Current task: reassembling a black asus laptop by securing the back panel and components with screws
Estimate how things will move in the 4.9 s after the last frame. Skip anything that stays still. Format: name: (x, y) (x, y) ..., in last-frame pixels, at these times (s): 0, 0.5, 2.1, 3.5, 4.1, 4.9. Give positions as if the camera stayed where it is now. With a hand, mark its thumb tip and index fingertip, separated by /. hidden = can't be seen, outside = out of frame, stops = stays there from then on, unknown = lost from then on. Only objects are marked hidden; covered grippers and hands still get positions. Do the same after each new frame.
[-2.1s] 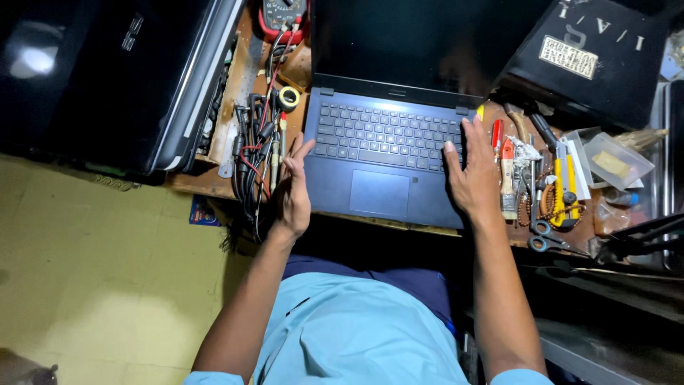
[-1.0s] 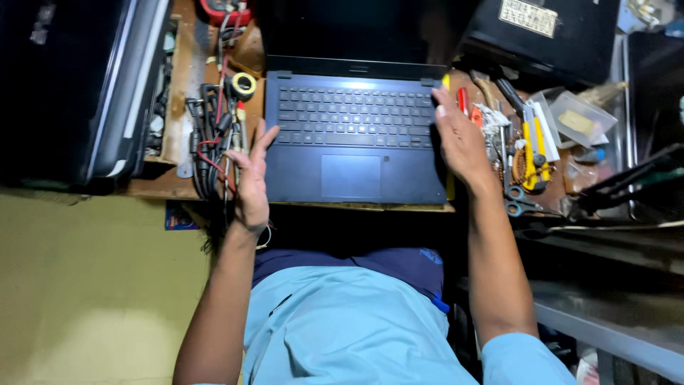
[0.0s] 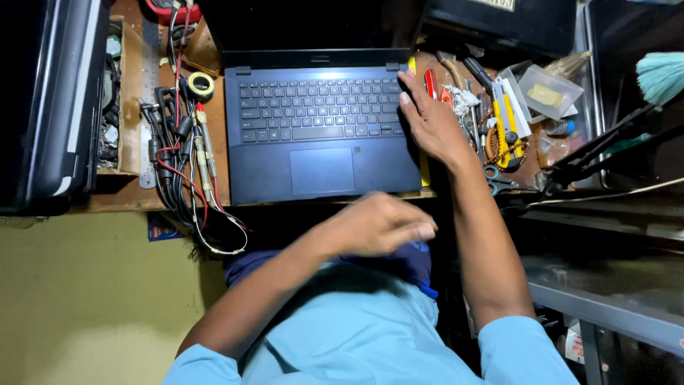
black Asus laptop: (321, 98) (321, 98) (318, 101) (325, 132) (336, 120) (329, 139)
left hand: (428, 229)/(434, 233) (224, 101)/(241, 86) (205, 111)/(223, 90) (242, 130)/(217, 104) (228, 95)/(224, 100) (261, 154)/(232, 101)
right hand: (402, 96)/(397, 73) (392, 102)/(391, 79) outside (399, 176)/(416, 138) (436, 94)/(438, 94) (398, 131)/(401, 91)

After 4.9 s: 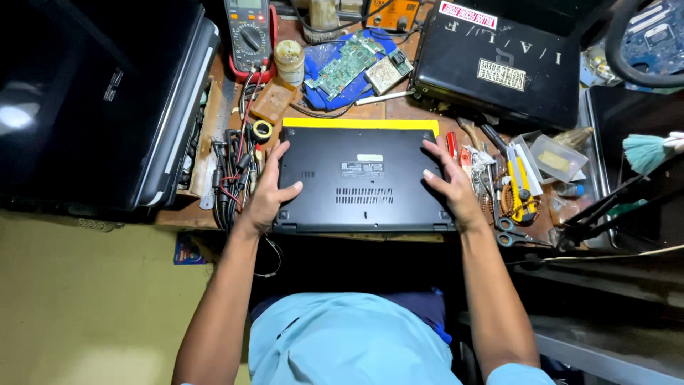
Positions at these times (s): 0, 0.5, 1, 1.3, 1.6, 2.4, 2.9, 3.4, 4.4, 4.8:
red-handled screwdriver: (453, 151) (453, 151) (453, 151) (453, 151) (453, 151) (453, 151) (451, 158) (468, 161) (528, 198) (524, 205)
left hand: (304, 186)/(287, 142) (306, 188)/(288, 146) (308, 184)/(289, 144) (308, 183)/(289, 141) (308, 183)/(288, 141) (383, 194)/(374, 168) (380, 196)/(373, 170) (379, 197)/(373, 172) (450, 246)/(447, 190) (453, 236)/(447, 190)
right hand: (424, 177)/(428, 144) (417, 176)/(421, 145) (416, 172)/(421, 146) (414, 172)/(421, 147) (414, 173)/(419, 149) (463, 208)/(469, 211) (467, 205)/(468, 211) (493, 188)/(480, 188) (577, 195)/(526, 191) (569, 208)/(518, 213)

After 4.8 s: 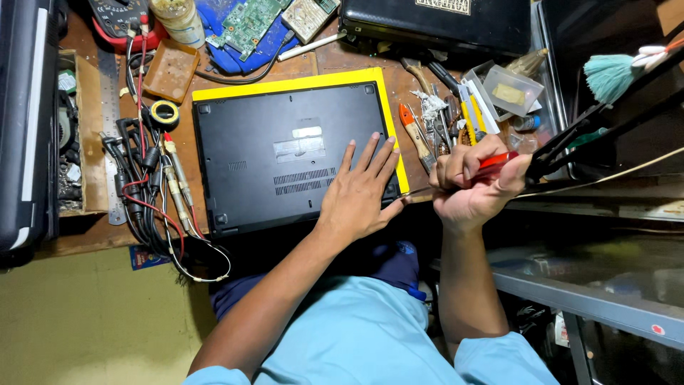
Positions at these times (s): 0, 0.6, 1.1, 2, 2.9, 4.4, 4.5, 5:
red-handled screwdriver: (479, 168) (466, 165) (454, 153) (463, 168) (474, 173) (462, 166) (464, 176) (471, 169)
left hand: (410, 204)/(398, 152) (409, 201)/(398, 151) (409, 198)/(399, 149) (404, 195)/(425, 192) (418, 192)/(422, 196) (401, 208)/(401, 173) stops
right hand: (529, 163)/(474, 174) (500, 157)/(453, 170) (489, 156)/(460, 157) (521, 169)/(463, 148) (507, 172)/(465, 181) (424, 183)/(421, 173) stops

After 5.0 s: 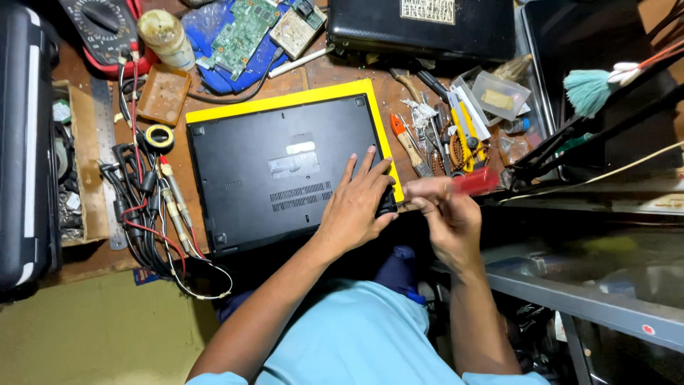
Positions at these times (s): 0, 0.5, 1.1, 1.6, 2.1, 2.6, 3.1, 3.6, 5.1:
red-handled screwdriver: (455, 187) (454, 196) (470, 176) (458, 129) (437, 111) (409, 111) (400, 103) (394, 87) (394, 106)
left hand: (393, 218)/(391, 184) (395, 218)/(390, 187) (394, 211)/(390, 206) (375, 157)/(382, 152) (361, 167)/(354, 139) (367, 163)/(361, 136) (380, 142)/(385, 143) (375, 136)/(381, 136) (372, 141)/(376, 139)
right hand: (411, 197)/(409, 192) (412, 198)/(411, 189) (427, 186)/(425, 171) (407, 138)/(413, 138) (401, 120)/(403, 120) (380, 123)/(383, 117) (430, 74)/(402, 74) (422, 50)/(401, 49) (405, 113)/(382, 108)

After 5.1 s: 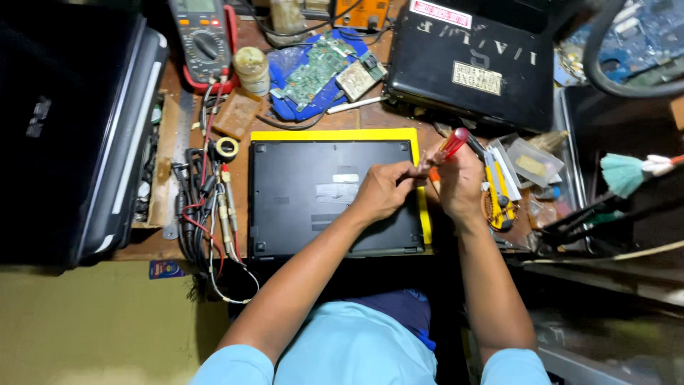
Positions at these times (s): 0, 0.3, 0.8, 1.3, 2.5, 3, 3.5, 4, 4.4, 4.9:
red-handled screwdriver: (442, 154) (447, 157) (443, 156) (447, 164) (454, 150) (500, 155) (500, 160) (481, 141) (462, 108) (448, 97)
left hand: (414, 182)/(419, 180) (416, 184)/(416, 181) (419, 190)/(417, 171) (412, 184)/(417, 179) (409, 200)/(404, 176) (407, 192)/(405, 178) (396, 169)/(393, 170) (385, 157)/(389, 148) (385, 163)/(387, 154) (385, 164)/(387, 156)
right hand: (453, 162)/(429, 154) (418, 164)/(417, 164) (421, 165)/(409, 161) (425, 165)/(422, 174) (426, 165)/(422, 160) (457, 161)/(454, 157) (458, 157)/(457, 155) (440, 144)/(435, 141) (438, 115)/(434, 116) (427, 110)/(465, 85)

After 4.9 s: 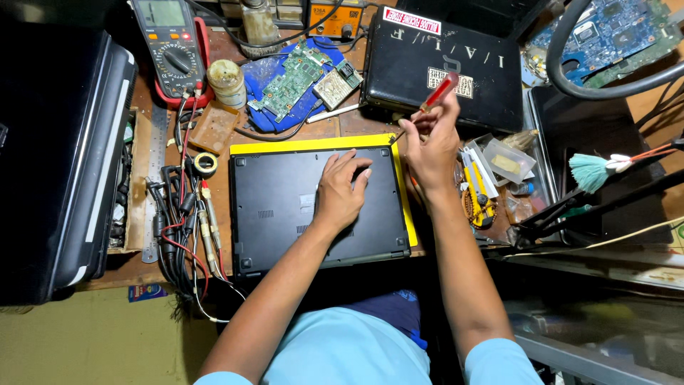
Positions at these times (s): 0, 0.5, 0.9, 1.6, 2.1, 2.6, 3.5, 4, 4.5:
red-handled screwdriver: (427, 105) (431, 107) (431, 105) (412, 105) (423, 104) (432, 103) (461, 118) (444, 135) (395, 117)
left hand: (369, 172)/(371, 164) (369, 173)/(370, 165) (368, 173)/(370, 167) (368, 170)/(369, 164) (368, 170)/(370, 164) (368, 170)/(369, 164) (367, 167)/(364, 153) (354, 159)/(356, 163) (316, 156)/(318, 145)
right hand: (407, 118)/(443, 94) (433, 88)/(452, 75) (445, 79)/(428, 95) (395, 108)/(401, 104) (400, 115)/(405, 114) (406, 117)/(405, 115) (428, 127)/(427, 118) (413, 141)/(412, 136) (370, 128)/(366, 125)

